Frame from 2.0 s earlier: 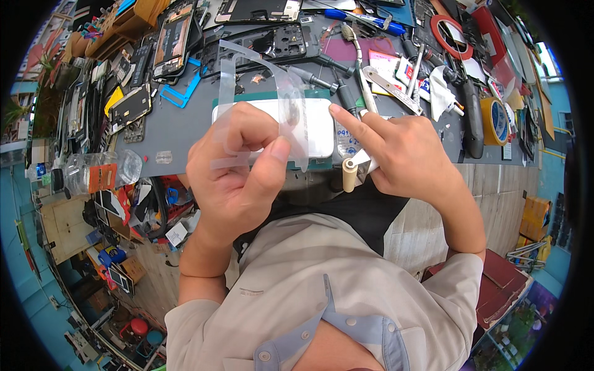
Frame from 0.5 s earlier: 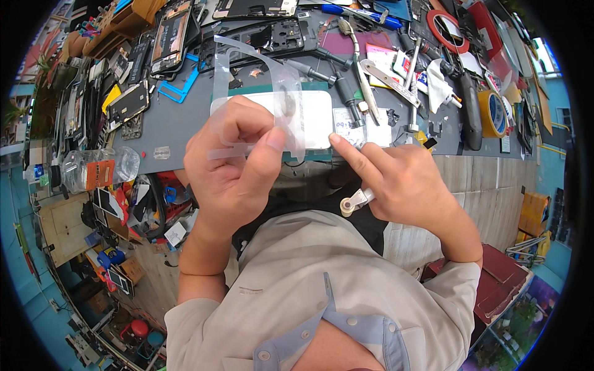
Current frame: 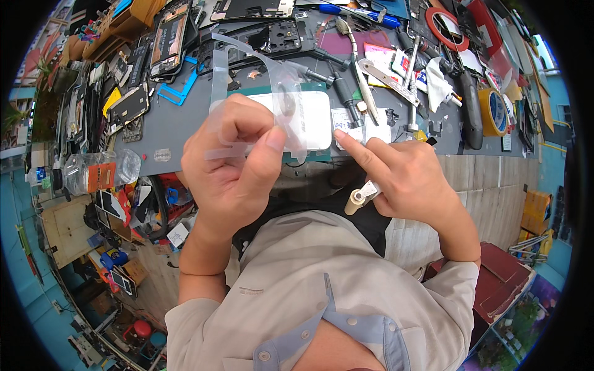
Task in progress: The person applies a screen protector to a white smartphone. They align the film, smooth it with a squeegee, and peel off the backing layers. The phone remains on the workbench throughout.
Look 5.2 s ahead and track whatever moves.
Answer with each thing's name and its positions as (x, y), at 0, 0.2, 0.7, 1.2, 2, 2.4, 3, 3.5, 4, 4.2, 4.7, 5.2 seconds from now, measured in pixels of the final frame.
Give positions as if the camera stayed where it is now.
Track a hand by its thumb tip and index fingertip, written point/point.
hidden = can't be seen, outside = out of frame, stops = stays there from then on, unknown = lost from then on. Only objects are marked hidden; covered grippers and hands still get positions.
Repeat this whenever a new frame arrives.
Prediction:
clear protective phone film: (287, 96) (289, 96) (291, 96) (293, 95) (299, 96) (300, 96) (298, 96) (294, 97) (292, 100) (292, 101) (289, 100) (284, 101)
cream hand roller with metal frame: (358, 199) (358, 200) (355, 203) (355, 200) (353, 197) (353, 196) (349, 173) (348, 172) (346, 196) (347, 204) (346, 212) (389, 191)
left hand: (273, 133)/(270, 139) (276, 132)/(273, 139) (279, 133)/(277, 138) (281, 134)/(278, 138) (289, 135)/(283, 139) (290, 137)/(283, 142) (287, 138)/(283, 139) (282, 139)/(280, 139) (274, 139)/(276, 141) (275, 139)/(274, 143) (274, 137)/(273, 143) (268, 136)/(268, 142)
right hand: (382, 186)/(338, 130) (381, 187)/(338, 130) (374, 184)/(336, 133) (373, 182)/(335, 131) (372, 181)/(335, 128) (372, 180)/(335, 127) (375, 163)/(332, 105) (377, 162)/(332, 104) (374, 180)/(333, 125) (374, 186)/(333, 132) (368, 192)/(337, 140) (402, 181)/(381, 137)

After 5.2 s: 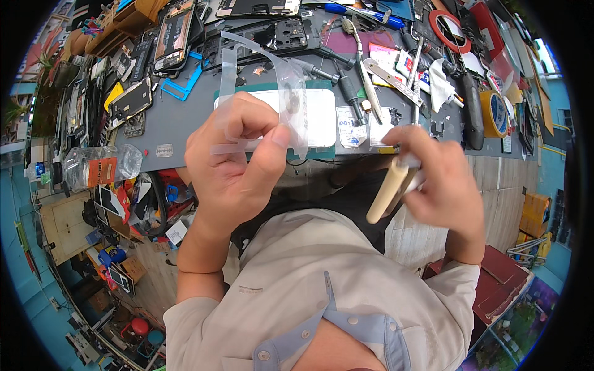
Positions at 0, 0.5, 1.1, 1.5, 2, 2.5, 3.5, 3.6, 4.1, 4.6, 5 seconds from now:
clear protective phone film: (291, 97) (289, 98) (288, 99) (289, 99) (288, 99) (286, 99) (281, 100) stops
cream hand roller with metal frame: (392, 189) (373, 131) (351, 116) (374, 178) (360, 187) (353, 180) (347, 152) (347, 150) (343, 143) (342, 160) (341, 171)
left hand: (274, 132)/(274, 138) (274, 130)/(273, 138) (273, 132)/(273, 138) (274, 132)/(272, 140) (273, 134)/(270, 140) (272, 133)/(270, 140) (268, 133)/(265, 141) (268, 134)/(265, 140) (268, 135)/(260, 142) (266, 132)/(261, 141) (265, 131)/(263, 137)
right hand: (404, 179)/(385, 136) (389, 147)/(391, 128) (374, 125)/(370, 109) (406, 174)/(351, 129) (388, 175)/(339, 136) (380, 169)/(336, 129) (377, 147)/(336, 102) (377, 145)/(335, 100) (382, 141)/(332, 93) (373, 153)/(335, 106) (372, 163)/(337, 118)

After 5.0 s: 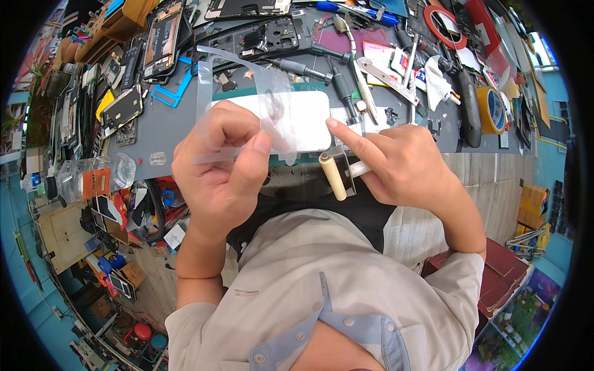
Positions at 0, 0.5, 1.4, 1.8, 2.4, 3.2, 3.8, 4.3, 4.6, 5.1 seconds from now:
clear protective phone film: (272, 104) (272, 105) (271, 106) (271, 106) (269, 108) (269, 108) (266, 109) (266, 108) (266, 110) (264, 113)
cream hand roller with metal frame: (338, 173) (337, 186) (353, 203) (361, 133) (345, 118) (345, 117) (343, 118) (342, 117) (342, 117) (334, 119)
left hand: (259, 138)/(256, 144) (258, 138)/(257, 141) (257, 134)/(257, 142) (257, 136)/(256, 143) (255, 142)/(252, 150) (253, 142)/(252, 148) (252, 140)/(249, 149) (252, 140)/(249, 151) (255, 139)/(246, 148) (255, 140)/(244, 149)
right hand: (369, 164)/(332, 120) (368, 173)/(333, 132) (381, 197)/(352, 157) (384, 142)/(385, 130) (369, 123)/(372, 114) (368, 122)/(371, 114) (365, 123)/(372, 116) (367, 121)/(370, 113) (364, 123)/(372, 115) (360, 121)/(364, 114)

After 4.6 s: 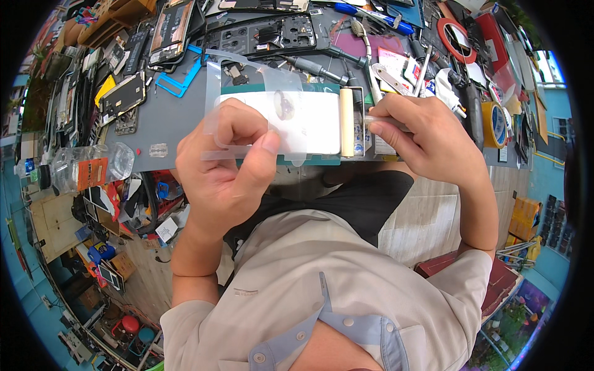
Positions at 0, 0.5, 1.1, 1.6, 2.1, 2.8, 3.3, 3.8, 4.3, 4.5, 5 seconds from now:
clear protective phone film: (282, 109) (279, 111) (275, 115) (272, 118) stops
cream hand roller with metal frame: (354, 122) (345, 122) (338, 122) (332, 122) (322, 121) (309, 121) (305, 120) (303, 120) (321, 120) (331, 120) (366, 191)
left hand: (268, 137)/(259, 146) (268, 138)/(256, 147) (263, 139)/(251, 146) (245, 138)/(239, 145) (242, 137)/(231, 151) (242, 142)/(230, 146) (242, 142)/(230, 146) (242, 141)/(232, 147) stops
right hand: (375, 129)/(383, 122) (371, 126)/(375, 120) (364, 126)/(370, 121) (358, 126)/(365, 120) (346, 126)/(363, 120) (334, 125)/(349, 118) (331, 125)/(344, 118) (327, 123)/(348, 119) (346, 125)/(361, 119) (359, 125)/(368, 120) (381, 170)/(326, 125)

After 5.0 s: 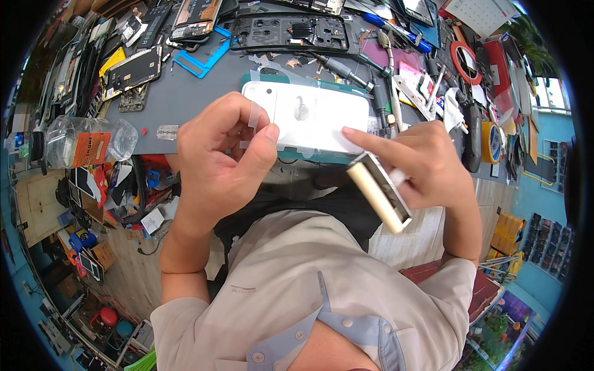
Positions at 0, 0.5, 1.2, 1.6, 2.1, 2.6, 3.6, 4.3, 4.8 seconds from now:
clear protective phone film: (301, 114) (300, 115) (309, 113) (325, 106) (344, 103) (344, 105) (300, 120) stops
cream hand roller with metal frame: (381, 192) (369, 195) (434, 195) (438, 193) (438, 196) (437, 195) (441, 201) (440, 198) (438, 195)
left hand: (271, 126)/(260, 132) (273, 126)/(262, 133) (267, 109)/(280, 136) (292, 101)/(296, 133) (320, 96)/(306, 132) (312, 93)/(301, 130) (300, 178)/(247, 99) (295, 175)/(249, 109) (303, 157)/(275, 101)
right hand: (393, 174)/(351, 126) (387, 177)/(346, 137) (412, 155)/(420, 147) (421, 148)/(426, 143) (419, 150)/(425, 145) (418, 149)/(425, 145) (419, 157)/(422, 149) (420, 149)/(424, 145) (421, 147)/(426, 144)

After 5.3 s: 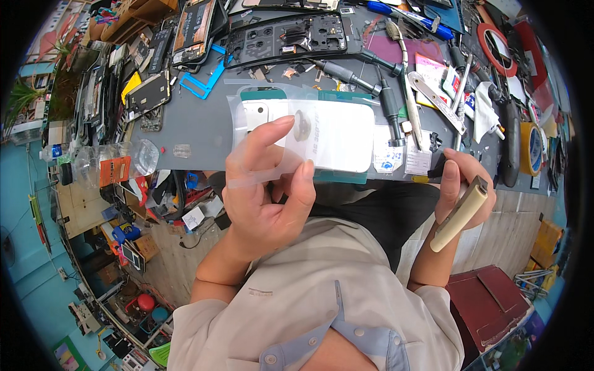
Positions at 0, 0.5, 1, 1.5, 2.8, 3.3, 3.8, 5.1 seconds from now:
cream hand roller with metal frame: (459, 213) (488, 150) (474, 117) (457, 100) (456, 100) (461, 98) stops
left hand: (306, 166)/(275, 117) (305, 163)/(274, 115) (294, 166)/(269, 119) (286, 161)/(259, 116) (285, 164)/(254, 120) (299, 167)/(270, 119) (299, 168)/(267, 117) (303, 184)/(289, 131)
right hand: (445, 155)/(451, 152) (468, 154)/(484, 135) (472, 137)/(481, 128) (455, 120)/(466, 110) (460, 120)/(474, 112) (466, 120)/(476, 110) (469, 119)/(478, 109) (437, 128)/(446, 105)

